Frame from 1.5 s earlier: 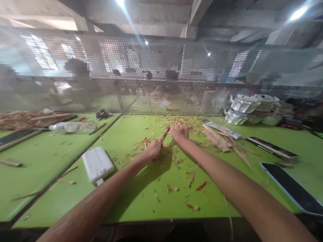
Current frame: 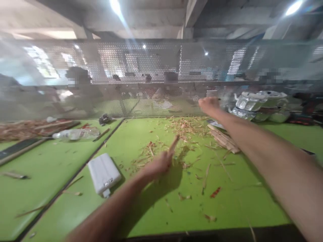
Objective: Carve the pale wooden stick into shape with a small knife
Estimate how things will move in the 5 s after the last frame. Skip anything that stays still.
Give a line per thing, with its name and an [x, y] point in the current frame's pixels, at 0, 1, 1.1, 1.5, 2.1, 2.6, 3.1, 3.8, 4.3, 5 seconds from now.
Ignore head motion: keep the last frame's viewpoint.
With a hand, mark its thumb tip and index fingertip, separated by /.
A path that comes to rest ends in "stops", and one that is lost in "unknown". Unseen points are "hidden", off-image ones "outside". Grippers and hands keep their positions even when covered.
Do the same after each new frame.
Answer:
pale wooden stick: [173, 147] [169, 137] [169, 136] [170, 137] [165, 135] stops
small carving knife: hidden [183, 131] [182, 131] [183, 132] [189, 130] [184, 134] [179, 135] [181, 130] [173, 136] [174, 133]
left hand: [173, 145]/[172, 152] [164, 147]/[163, 148] [164, 147]/[163, 148] [166, 146]/[165, 149] [166, 141]/[164, 147] [172, 144]/[166, 147] [171, 141]/[165, 147] [172, 142]/[166, 150] [171, 146]/[166, 148] [168, 143]/[165, 149]
right hand: [199, 99]/[202, 110] [170, 139]/[172, 140] [169, 139]/[173, 141] [170, 141]/[177, 142] [177, 134]/[183, 139] [174, 138]/[182, 143] [176, 137]/[174, 133] [179, 132]/[174, 131] [173, 138]/[171, 139] [176, 135]/[174, 134]

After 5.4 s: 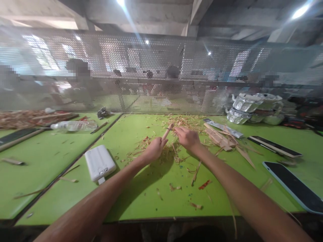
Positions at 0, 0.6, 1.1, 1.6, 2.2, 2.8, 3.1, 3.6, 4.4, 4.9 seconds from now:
pale wooden stick: [165, 135] [165, 135] [163, 139] [163, 140] [163, 142] [165, 142] [166, 142] [165, 142] [156, 133] [151, 127]
small carving knife: [174, 130] [173, 132] [170, 132] [171, 133] [172, 136] [176, 130] [178, 129] [193, 124] [177, 131] [174, 136]
left hand: [167, 139]/[164, 146] [167, 140]/[164, 145] [172, 143]/[163, 146] stops
right hand: [176, 131]/[174, 130] [173, 132]/[172, 132] [172, 134]/[171, 134] [171, 134]/[173, 139] [170, 136]/[172, 143] [170, 134]/[171, 134] [172, 133]/[173, 135] [182, 127]/[184, 127] [172, 134]/[173, 135] [168, 139]/[165, 139]

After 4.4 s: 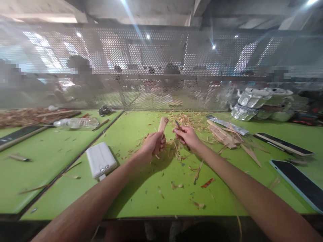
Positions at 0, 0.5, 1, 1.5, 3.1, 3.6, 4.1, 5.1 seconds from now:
pale wooden stick: [158, 130] [152, 124] [157, 131] [174, 137] [173, 138] [174, 138] [173, 140] [169, 136]
small carving knife: [179, 128] [175, 133] [173, 133] [188, 120] [179, 130] [186, 129] [185, 130] [171, 137]
right hand: [174, 131]/[174, 133] [170, 136]/[167, 136] [169, 138]/[164, 134] [180, 125]/[178, 123] [183, 128]/[181, 127] [192, 126]/[190, 126] [194, 127]/[191, 126] [178, 133]/[178, 133]

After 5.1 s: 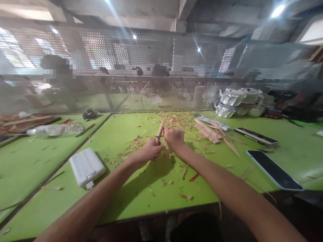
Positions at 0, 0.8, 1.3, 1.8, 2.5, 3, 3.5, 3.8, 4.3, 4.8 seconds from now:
pale wooden stick: [158, 136] [161, 135] [161, 134] [170, 139] [162, 135] [160, 136] [160, 136] [165, 137] [161, 136] [167, 143]
small carving knife: [161, 136] [165, 134] [164, 136] [165, 135] [166, 134] [167, 132] [167, 131] [167, 133] [166, 136] [175, 134]
left hand: [166, 148]/[159, 146] [164, 147]/[160, 146] [162, 146]/[159, 148] [173, 155]/[167, 155] [168, 148]/[162, 148] [165, 148]/[161, 148] [164, 151]/[160, 151] [170, 152]/[165, 151] [168, 150]/[162, 150] [172, 159]/[164, 155]

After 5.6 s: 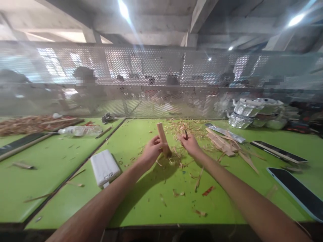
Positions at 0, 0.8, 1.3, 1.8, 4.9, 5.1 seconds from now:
pale wooden stick: [164, 140] [165, 140] [172, 143] [172, 141] [164, 139] [167, 140]
small carving knife: [186, 134] [190, 133] [184, 133] hidden [172, 133] [173, 134]
left hand: [167, 144]/[166, 139] [169, 141]/[169, 138] [178, 156]/[173, 154] [178, 151]/[175, 153] [172, 142]/[165, 150] [175, 145]/[168, 151]
right hand: [178, 136]/[185, 143] [178, 135]/[176, 136] [180, 133]/[177, 129] [175, 147]/[176, 148] [175, 135]/[175, 136] [178, 136]/[176, 135]

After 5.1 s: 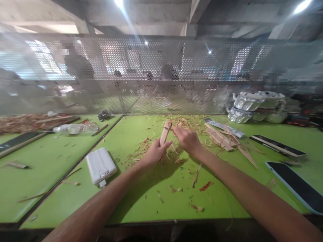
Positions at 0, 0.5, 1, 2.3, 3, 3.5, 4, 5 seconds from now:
small carving knife: [171, 130] [174, 131] [186, 123] [174, 133] [175, 133] [173, 133] [176, 132] [186, 124]
left hand: [173, 141]/[166, 147] [173, 142]/[167, 147] [175, 145]/[169, 149] [174, 143]/[168, 148] [176, 144]/[168, 148] [175, 143]/[169, 145] [172, 148]/[166, 147] unknown
right hand: [177, 132]/[174, 131] [177, 132]/[176, 134] [183, 123]/[187, 131] [176, 134]/[172, 135] [175, 135]/[172, 135] [171, 133]/[169, 137] [176, 132]/[175, 134] [186, 125]/[187, 131]

